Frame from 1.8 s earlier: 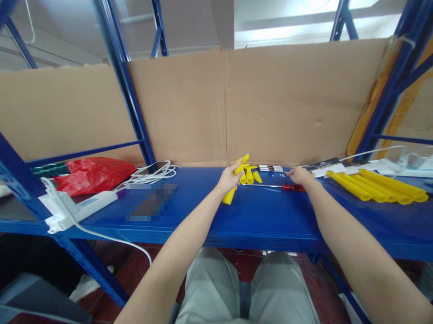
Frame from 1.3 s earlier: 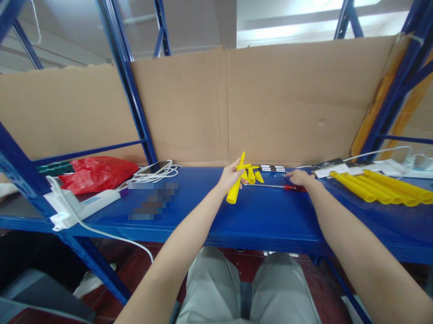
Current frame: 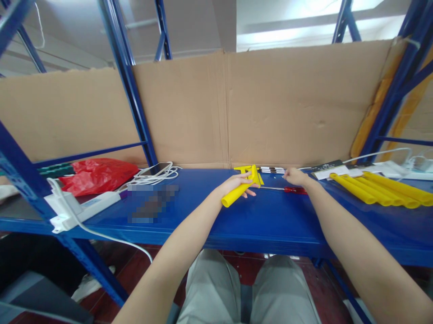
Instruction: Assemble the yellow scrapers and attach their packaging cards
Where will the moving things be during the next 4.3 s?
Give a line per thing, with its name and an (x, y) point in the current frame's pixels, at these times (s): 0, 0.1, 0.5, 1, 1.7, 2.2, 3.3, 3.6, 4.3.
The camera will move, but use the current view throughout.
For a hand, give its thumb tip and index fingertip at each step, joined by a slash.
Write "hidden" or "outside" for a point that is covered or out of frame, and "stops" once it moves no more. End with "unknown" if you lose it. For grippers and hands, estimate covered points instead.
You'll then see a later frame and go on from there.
yellow T-shaped scraper: (241, 190) (240, 189) (239, 188) (240, 190) (240, 190) (241, 191) (220, 182) (221, 182) (222, 187)
red-handled screwdriver: (286, 190) (286, 190) (286, 190) (286, 190) (286, 190) (286, 190) (286, 188) (284, 187) (277, 176)
tiny metal screw: hidden (276, 170) (257, 171) (256, 173) (257, 174) hidden hidden hidden hidden
left hand: (253, 181)/(254, 172) (253, 181)/(254, 172) (253, 180)/(256, 173) (254, 180)/(257, 175) (253, 181)/(257, 174) (255, 182)/(259, 173) (226, 171)/(224, 163) (227, 172)/(225, 164) (232, 178)/(229, 168)
right hand: (284, 177)/(283, 179) (275, 173)/(276, 175) (255, 171)/(259, 171) (254, 174)/(257, 174) (253, 174)/(254, 176) (256, 173)/(258, 174) (285, 195)/(286, 191) (282, 194)/(282, 188) (275, 181)/(277, 178)

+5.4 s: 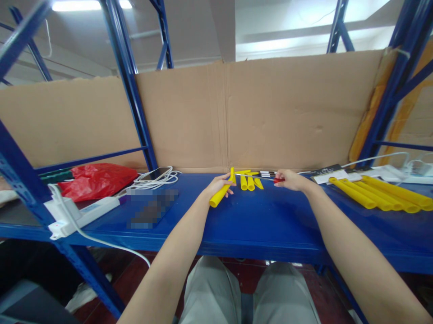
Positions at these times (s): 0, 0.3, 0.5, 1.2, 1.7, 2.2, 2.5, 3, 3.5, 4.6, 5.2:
right hand: (275, 184)/(276, 182) (275, 184)/(276, 182) (275, 184)/(276, 182) (271, 185)/(277, 182) (270, 186)/(276, 184) (269, 186)/(276, 184) (269, 186)/(276, 185) (270, 187)/(276, 185) (270, 186)/(276, 184) (266, 183)/(279, 189) (266, 185)/(274, 187)

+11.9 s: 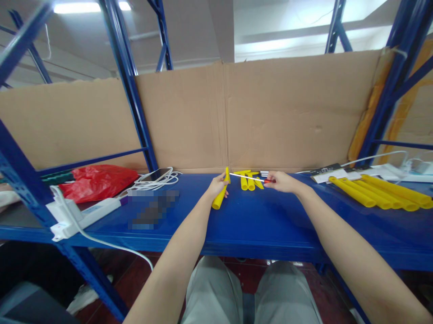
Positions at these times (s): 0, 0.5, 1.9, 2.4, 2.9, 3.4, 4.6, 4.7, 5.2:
red-handled screwdriver: (267, 181) (267, 180) (268, 179) (268, 180) (268, 180) (269, 181) (280, 192) stops
left hand: (229, 181)/(224, 170) (229, 182)/(225, 170) (229, 183)/(225, 171) (229, 183)/(226, 171) (230, 183)/(227, 171) (231, 180)/(227, 171) (233, 188)/(230, 174) stops
right hand: (265, 184)/(268, 184) (266, 184)/(269, 183) (266, 182)/(269, 186) (268, 183)/(269, 182) (267, 184)/(270, 185) (268, 184)/(271, 186) (277, 198)/(281, 194) (277, 197)/(280, 194) (274, 188)/(272, 187)

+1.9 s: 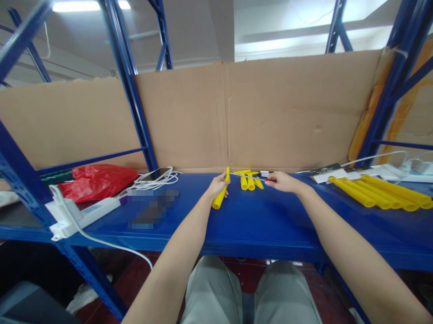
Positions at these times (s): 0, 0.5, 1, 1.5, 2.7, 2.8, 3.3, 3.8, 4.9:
yellow T-shaped scraper: (222, 192) (222, 192) (222, 192) (223, 192) (227, 189) (227, 189) (229, 191) (230, 189) (237, 190)
red-handled screwdriver: (268, 179) (268, 180) (268, 180) (269, 180) (280, 192) (280, 191) (278, 190) stops
left hand: (229, 182)/(225, 170) (229, 182)/(226, 170) (229, 182)/(227, 171) (231, 179)/(227, 170) (232, 187)/(230, 174) (232, 188)/(231, 175) (233, 188)/(232, 176) (234, 186)/(233, 176) (240, 185)/(241, 177)
right hand: (266, 182)/(268, 186) (268, 183)/(269, 182) (267, 184)/(270, 185) (268, 184)/(270, 186) (277, 198)/(280, 194) (277, 197)/(280, 194) (274, 188)/(272, 187) (279, 172)/(277, 172) (271, 173)/(279, 169)

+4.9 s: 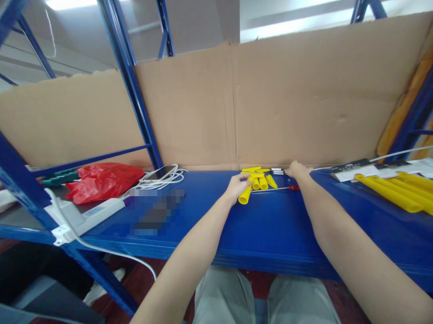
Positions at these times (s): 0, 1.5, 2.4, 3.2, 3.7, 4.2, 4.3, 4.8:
yellow T-shaped scraper: (247, 189) (233, 179) (241, 175) (251, 179) (258, 188) (260, 193) (260, 193) (269, 195)
black and white packaging card: (298, 170) (261, 161) (246, 171) (246, 169) (249, 168) (250, 166) (250, 166) (253, 170)
left hand: (251, 183)/(251, 175) (230, 171)/(225, 168) (231, 166)/(227, 165) (235, 171)/(219, 163) (234, 160)/(239, 164) (242, 169)/(240, 162) (243, 168)/(241, 164) (246, 170)/(247, 170)
right hand: (284, 170)/(292, 165) (270, 165)/(271, 164) (258, 172)/(263, 171) (256, 172)/(263, 171) (257, 171)/(265, 169) (260, 167)/(267, 169) stops

